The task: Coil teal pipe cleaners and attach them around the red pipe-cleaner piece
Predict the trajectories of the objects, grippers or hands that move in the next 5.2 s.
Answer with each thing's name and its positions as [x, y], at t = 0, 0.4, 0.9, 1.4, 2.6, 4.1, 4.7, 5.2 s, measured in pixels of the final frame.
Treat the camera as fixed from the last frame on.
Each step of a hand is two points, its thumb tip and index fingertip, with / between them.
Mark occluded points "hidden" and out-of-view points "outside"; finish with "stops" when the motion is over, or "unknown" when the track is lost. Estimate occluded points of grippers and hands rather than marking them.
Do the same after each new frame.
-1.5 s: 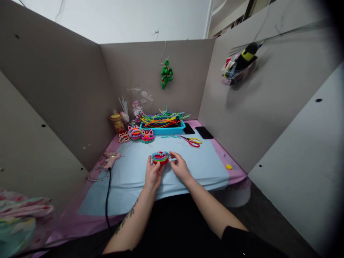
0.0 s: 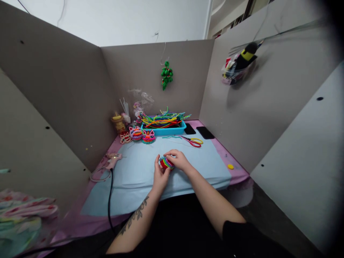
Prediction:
red multicolored pipe-cleaner piece: [166, 163] [166, 163] [162, 152] [164, 153] [167, 154] [163, 153] stops
left hand: [170, 167]/[159, 155] [171, 167]/[162, 158] [161, 155]/[155, 151] [165, 157]/[158, 152] [168, 159]/[162, 152] [162, 157]/[159, 152] stops
right hand: [167, 156]/[164, 157] [167, 155]/[164, 156] [171, 153]/[171, 149] [173, 152]/[171, 150] [173, 151]/[171, 149] [171, 153]/[171, 150] stops

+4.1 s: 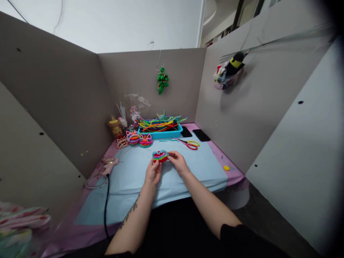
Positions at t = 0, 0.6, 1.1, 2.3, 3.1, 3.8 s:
right hand: [168, 157]/[168, 154] [168, 158]/[168, 157] [169, 157]/[168, 154] [168, 159]/[170, 159] [167, 158]/[168, 159] [164, 160]/[166, 162]

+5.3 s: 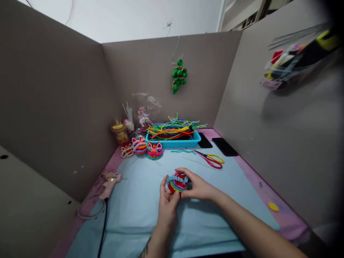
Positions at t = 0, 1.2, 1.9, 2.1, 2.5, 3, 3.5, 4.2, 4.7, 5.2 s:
red multicolored pipe-cleaner piece: [177, 183] [175, 160] stops
short teal pipe cleaner: [182, 151] [178, 151] [164, 161] [174, 180] [181, 159] [181, 161] [185, 163] [182, 165] [185, 173] [187, 167]
translucent white stick: hidden hidden hidden hidden [177, 157] [176, 161] [178, 162] [178, 164] [179, 179] [179, 161]
left hand: [178, 190]/[166, 177] [175, 187]/[172, 185] [159, 153]/[160, 153] [172, 157]/[172, 156] [181, 158]/[181, 160] [180, 163]/[181, 163] [183, 165]/[186, 166] [182, 166]/[183, 166] [180, 170]/[180, 172] [189, 175]/[190, 182]
right hand: [181, 196]/[175, 171] [185, 150]/[182, 149] [191, 160]/[189, 161] [192, 159]/[191, 158] [189, 158]/[185, 159] [185, 165]/[184, 160] [187, 164]/[184, 162] [190, 166]/[183, 164] [193, 172]/[187, 174] [190, 163]/[188, 165]

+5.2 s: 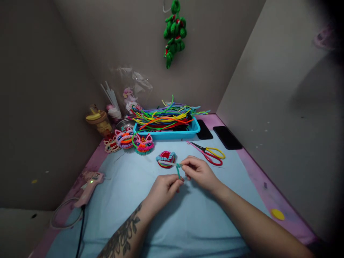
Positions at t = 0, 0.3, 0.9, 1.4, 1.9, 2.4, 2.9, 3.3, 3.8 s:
short teal pipe cleaner: [178, 171] [177, 168] [175, 175] [181, 170] [178, 167] [177, 174] [175, 164] [170, 168] [163, 160]
translucent white stick: [169, 163] [168, 161] [172, 174] [173, 176] [170, 163] [171, 174] [173, 163] [173, 168] [179, 161]
left hand: [181, 180]/[182, 188] [178, 179]/[179, 181] [170, 173]/[172, 175] [179, 180]/[180, 189] [177, 177]/[181, 177] [171, 172]/[172, 175] [167, 172]/[169, 173] [160, 170]/[160, 174] [151, 162]/[154, 162]
right hand: [182, 167]/[180, 168] [184, 165]/[179, 166] [185, 171]/[179, 175] [186, 168]/[184, 170] [186, 165]/[181, 166] [188, 170]/[180, 173] [187, 164]/[183, 165] [183, 166]/[179, 167] [189, 161]/[184, 162]

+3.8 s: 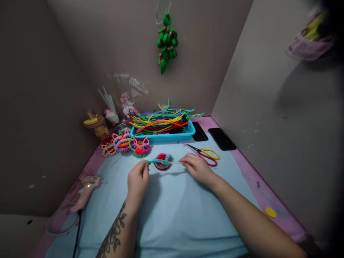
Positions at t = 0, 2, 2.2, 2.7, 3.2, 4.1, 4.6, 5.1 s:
translucent white stick: [174, 163] hidden hidden [196, 82] [186, 105] [201, 123] [220, 131] [234, 140]
long teal pipe cleaner: hidden hidden hidden [184, 101] [179, 111] [193, 121] [200, 126] [223, 153]
pale yellow pipe cleaner: hidden hidden hidden hidden hidden hidden [170, 109] [191, 141]
bunch of assorted pipe cleaners: [163, 119] [163, 119] [163, 119] [163, 119] [163, 119] [157, 115] [158, 109] [159, 105]
left hand: [147, 164]/[150, 165] [160, 171]/[165, 169] [160, 171]/[164, 169] [159, 169]/[163, 167] [180, 121]/[184, 127] [172, 105]/[171, 104] [163, 100]/[160, 98] [165, 103]/[162, 102]
right hand: [184, 163]/[179, 164] [187, 115]/[182, 113] [187, 112]/[185, 112] [194, 93]/[196, 96] [184, 109]/[187, 112] [207, 134]/[209, 136] [225, 139]/[227, 144] [243, 156]/[244, 162]

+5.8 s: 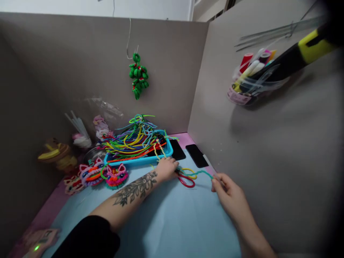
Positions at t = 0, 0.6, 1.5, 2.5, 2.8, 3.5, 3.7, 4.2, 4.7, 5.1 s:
translucent white stick: [206, 161] [217, 170] [208, 161] [181, 157] [185, 156] [171, 171] [161, 204] [154, 231] outside outside
long teal pipe cleaner: [198, 173] [195, 170] [187, 163] [172, 164] [175, 166] [194, 169] [199, 177] [159, 226] outside [183, 249]
pale yellow pipe cleaner: [160, 153] [160, 152] [160, 151] [167, 160] [155, 144] [147, 148] [147, 148] [147, 148] hidden hidden
right hand: [214, 181]/[215, 187] [219, 185]/[220, 189] [199, 170]/[197, 162] [174, 168]/[178, 174] [179, 167]/[179, 172] [177, 173]/[172, 173] [175, 189]/[166, 184] [166, 226]/[161, 232] outside outside

